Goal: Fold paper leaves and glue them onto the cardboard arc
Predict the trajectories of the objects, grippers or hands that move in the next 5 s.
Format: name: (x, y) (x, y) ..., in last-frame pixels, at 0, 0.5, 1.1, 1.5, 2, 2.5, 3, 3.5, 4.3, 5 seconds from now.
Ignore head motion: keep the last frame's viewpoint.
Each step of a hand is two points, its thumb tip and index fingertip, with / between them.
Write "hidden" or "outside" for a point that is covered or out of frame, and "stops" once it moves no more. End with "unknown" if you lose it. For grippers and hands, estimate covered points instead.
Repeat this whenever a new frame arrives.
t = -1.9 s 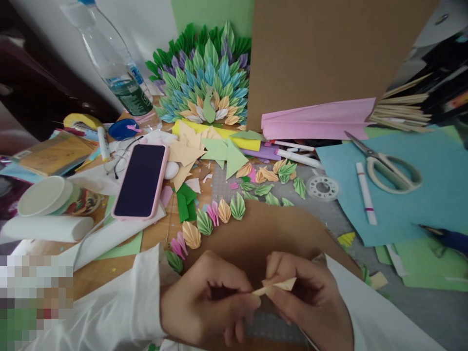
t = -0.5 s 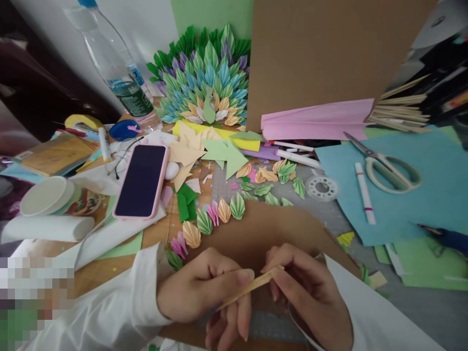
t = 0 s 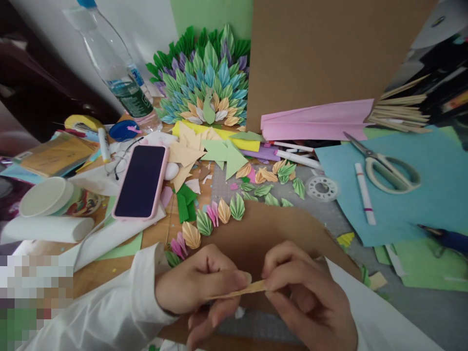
peach pleated paper leaf: (247, 289) (244, 277) (250, 272) (249, 276) (261, 277) (249, 268) (243, 273) (244, 278) (248, 284) (247, 293)
left hand: (254, 268)/(216, 323) (201, 270)/(248, 283) (251, 281)/(258, 288) (251, 283)/(262, 286) (252, 273)/(265, 271) (252, 272)/(253, 281) (254, 280)/(248, 304) (255, 284)/(245, 311) (253, 282)/(249, 301) (260, 300)/(252, 312)
right hand: (268, 284)/(266, 294) (264, 287)/(267, 295) (273, 278)/(278, 294) (272, 286)/(279, 298) (268, 303)/(266, 286) (270, 276)/(269, 282) (265, 274)/(257, 278) (265, 273)/(257, 281) (269, 275)/(268, 290) (270, 280)/(266, 295)

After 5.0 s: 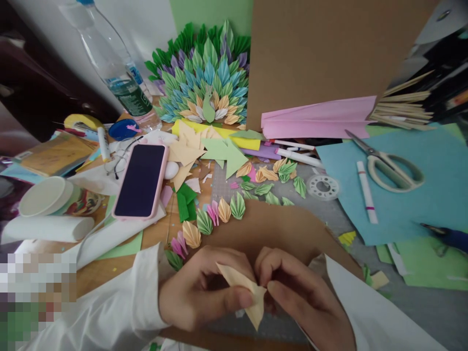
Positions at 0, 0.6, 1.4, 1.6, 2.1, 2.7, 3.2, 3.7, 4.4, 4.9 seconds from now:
peach pleated paper leaf: (247, 292) (248, 296) (249, 274) (248, 270) (248, 276) (248, 273) (250, 280) (254, 285) (256, 281) (259, 285)
left hand: (261, 300)/(253, 312) (265, 303)/(250, 317) (257, 281)/(262, 287) (258, 277)/(266, 276) (256, 278)/(267, 282) (256, 280)/(261, 281) (250, 286)/(269, 296) (255, 273)/(257, 302) (263, 291)/(269, 292) (255, 288)/(274, 289)
right hand: (270, 280)/(266, 294) (271, 302)/(267, 309) (264, 271)/(261, 286) (270, 272)/(266, 277) (267, 275)/(260, 279) (269, 272)/(265, 276) (268, 275)/(260, 278) (269, 275)/(259, 278) (271, 278)/(263, 282) (272, 279)/(265, 288)

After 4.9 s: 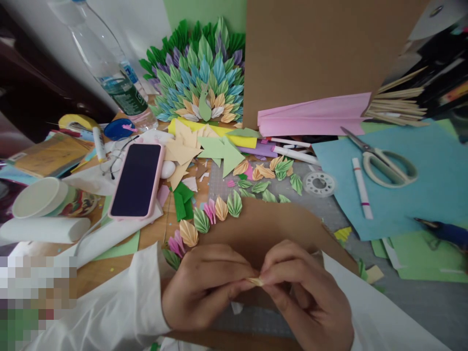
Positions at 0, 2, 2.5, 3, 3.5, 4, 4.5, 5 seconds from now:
peach pleated paper leaf: (255, 282) (254, 273) (255, 278) (246, 263) (254, 268) (246, 271) (247, 264) (259, 266)
left hand: (251, 285)/(269, 285) (252, 285)/(256, 310) (255, 292)/(260, 313) (251, 265)/(250, 287) (249, 272)/(252, 279) (253, 273)/(253, 278) (254, 269)/(252, 271) (252, 267)/(257, 270)
right hand: (268, 276)/(261, 284) (269, 276)/(263, 289) (271, 278)/(289, 285) (266, 272)/(260, 273) (264, 270)/(262, 265) (262, 270)/(256, 280) (265, 270)/(257, 277) (262, 269)/(256, 263)

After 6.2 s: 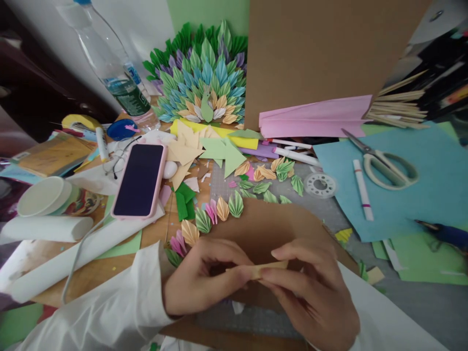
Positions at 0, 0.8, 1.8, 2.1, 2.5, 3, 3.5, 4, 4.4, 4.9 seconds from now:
peach pleated paper leaf: (260, 269) (257, 268) (261, 276) (257, 266) (252, 272) (260, 273) (258, 268) (250, 269) (253, 275) (259, 281)
left hand: (257, 270)/(261, 284) (255, 285)/(272, 280) (257, 276)/(272, 286) (249, 261)/(252, 285) (252, 266)/(247, 291) (256, 276)/(256, 290) (256, 273)/(256, 285) (259, 276)/(258, 296) (257, 273)/(268, 303) (263, 277)/(263, 305)
right hand: (272, 267)/(262, 275) (264, 264)/(264, 273) (264, 275)/(291, 274) (274, 263)/(288, 269) (263, 275)/(262, 276) (263, 276)/(258, 271) (260, 266)/(266, 273) (265, 276)/(260, 282) (268, 280)/(267, 291) (270, 278)/(261, 295)

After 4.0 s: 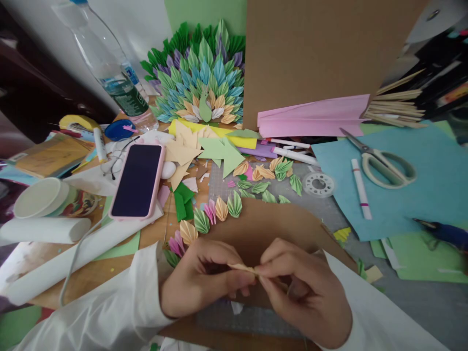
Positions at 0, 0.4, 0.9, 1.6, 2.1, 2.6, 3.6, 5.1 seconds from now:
peach pleated paper leaf: (249, 269) (251, 275) (258, 281) (274, 285) (271, 292) (267, 299) (267, 300) (267, 275)
left hand: (257, 277)/(257, 296) (255, 273)/(267, 304) (262, 277)/(262, 305) (251, 279)/(260, 292) (249, 294)/(271, 285) (261, 316)/(259, 288) (259, 307)/(255, 295) (254, 286)/(264, 278)
right hand: (264, 276)/(258, 282) (267, 280)/(265, 292) (269, 278)/(260, 296) (271, 285)/(257, 276) (274, 295)/(262, 292) (264, 302)/(255, 296) (264, 295)/(258, 304) (264, 274)/(261, 281)

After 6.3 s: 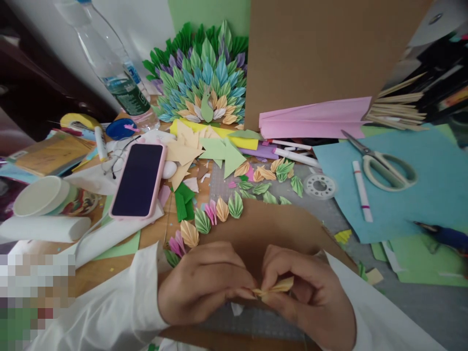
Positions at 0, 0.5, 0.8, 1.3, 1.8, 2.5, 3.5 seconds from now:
peach pleated paper leaf: (271, 289) (258, 310) (257, 273) (254, 270) (258, 293) (257, 281) (253, 265)
left hand: (250, 295)/(263, 292) (260, 311)/(251, 276) (257, 275)/(250, 292) (251, 263)/(243, 276) (264, 306)/(243, 311) (257, 298)/(258, 299) (253, 277)/(250, 266)
right hand: (260, 296)/(265, 300) (268, 333)/(264, 332) (258, 286)/(260, 290) (260, 279)/(256, 279) (259, 305)/(267, 293) (259, 291)/(277, 292) (259, 273)/(272, 280)

